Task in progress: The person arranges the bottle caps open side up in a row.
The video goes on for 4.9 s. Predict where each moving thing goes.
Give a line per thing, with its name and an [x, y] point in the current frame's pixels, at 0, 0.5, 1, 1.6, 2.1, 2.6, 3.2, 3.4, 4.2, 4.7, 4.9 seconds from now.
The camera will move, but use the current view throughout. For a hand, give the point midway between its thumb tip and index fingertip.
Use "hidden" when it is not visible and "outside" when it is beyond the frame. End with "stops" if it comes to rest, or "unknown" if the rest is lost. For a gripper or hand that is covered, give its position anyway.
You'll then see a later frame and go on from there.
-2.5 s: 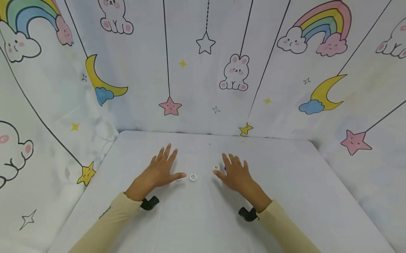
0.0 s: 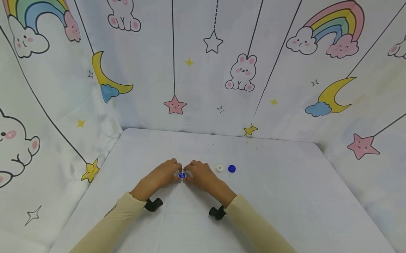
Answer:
white bottle cap with blue logo: [182, 176] [182, 176] [182, 175] [186, 169] [186, 169] [184, 167] [185, 167] [185, 167] [186, 168] [184, 172] [184, 173]
left hand: [181, 178] [181, 179] [182, 178] [184, 172] [185, 171] [183, 169] [183, 167] [183, 168] [185, 170] [183, 174] [182, 175]
right hand: [184, 176] [183, 177] [183, 177] [186, 174] [187, 172] [187, 166] [187, 168] [187, 168] [188, 172] [186, 174] [185, 175]

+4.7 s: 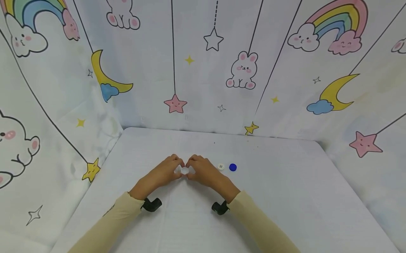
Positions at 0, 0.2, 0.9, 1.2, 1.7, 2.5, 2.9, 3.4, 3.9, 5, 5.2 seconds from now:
left hand: [183, 173] [183, 174] [183, 176] [183, 176] [185, 174] [196, 177] [197, 179] [198, 178] [198, 178] [202, 175] [201, 174]
right hand: [187, 173] [186, 174] [185, 176] [184, 176] [189, 173] [202, 177] [201, 178] [200, 179] [200, 179] [203, 176] [203, 175]

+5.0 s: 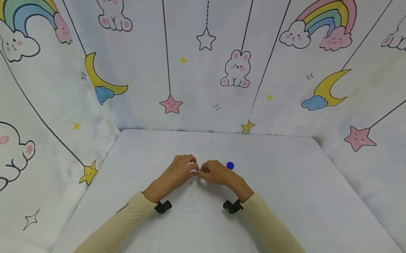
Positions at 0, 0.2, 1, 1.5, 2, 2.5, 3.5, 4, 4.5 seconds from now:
left hand: [199, 174] [198, 173] [195, 168] [195, 168] [196, 170] [195, 174] [195, 175] [193, 171] [203, 163]
right hand: [200, 175] [200, 174] [198, 170] [198, 170] [199, 171] [198, 175] [197, 176] [201, 175] [218, 163]

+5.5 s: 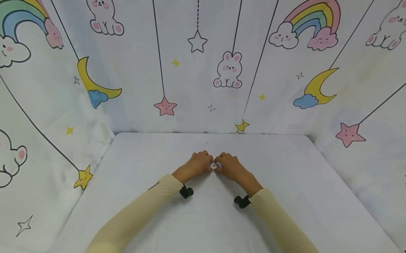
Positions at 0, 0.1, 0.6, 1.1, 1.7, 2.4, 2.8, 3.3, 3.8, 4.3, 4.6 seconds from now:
left hand: [213, 168] [213, 168] [213, 167] [213, 165] [212, 164] [211, 165] [209, 162] [207, 160] [206, 163] [207, 167] [207, 171]

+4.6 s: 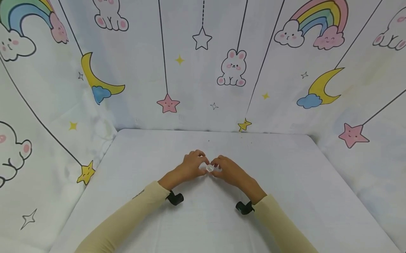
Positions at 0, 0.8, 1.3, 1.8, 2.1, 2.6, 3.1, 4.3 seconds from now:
left hand: [209, 170] [209, 174] [209, 174] [210, 171] [216, 166] [225, 164] stops
right hand: [212, 172] [211, 175] [211, 175] [216, 172] [224, 165] [230, 166] stops

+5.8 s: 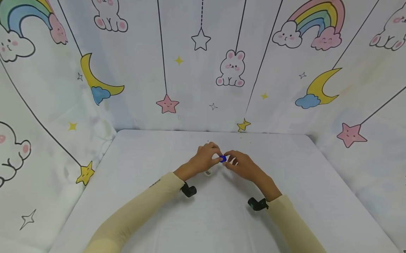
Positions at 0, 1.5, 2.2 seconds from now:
blue bottle cap: [223, 159] [222, 163] [222, 171]
left hand: [224, 160] [221, 165] [222, 173]
right hand: [225, 161] [224, 166] [224, 174]

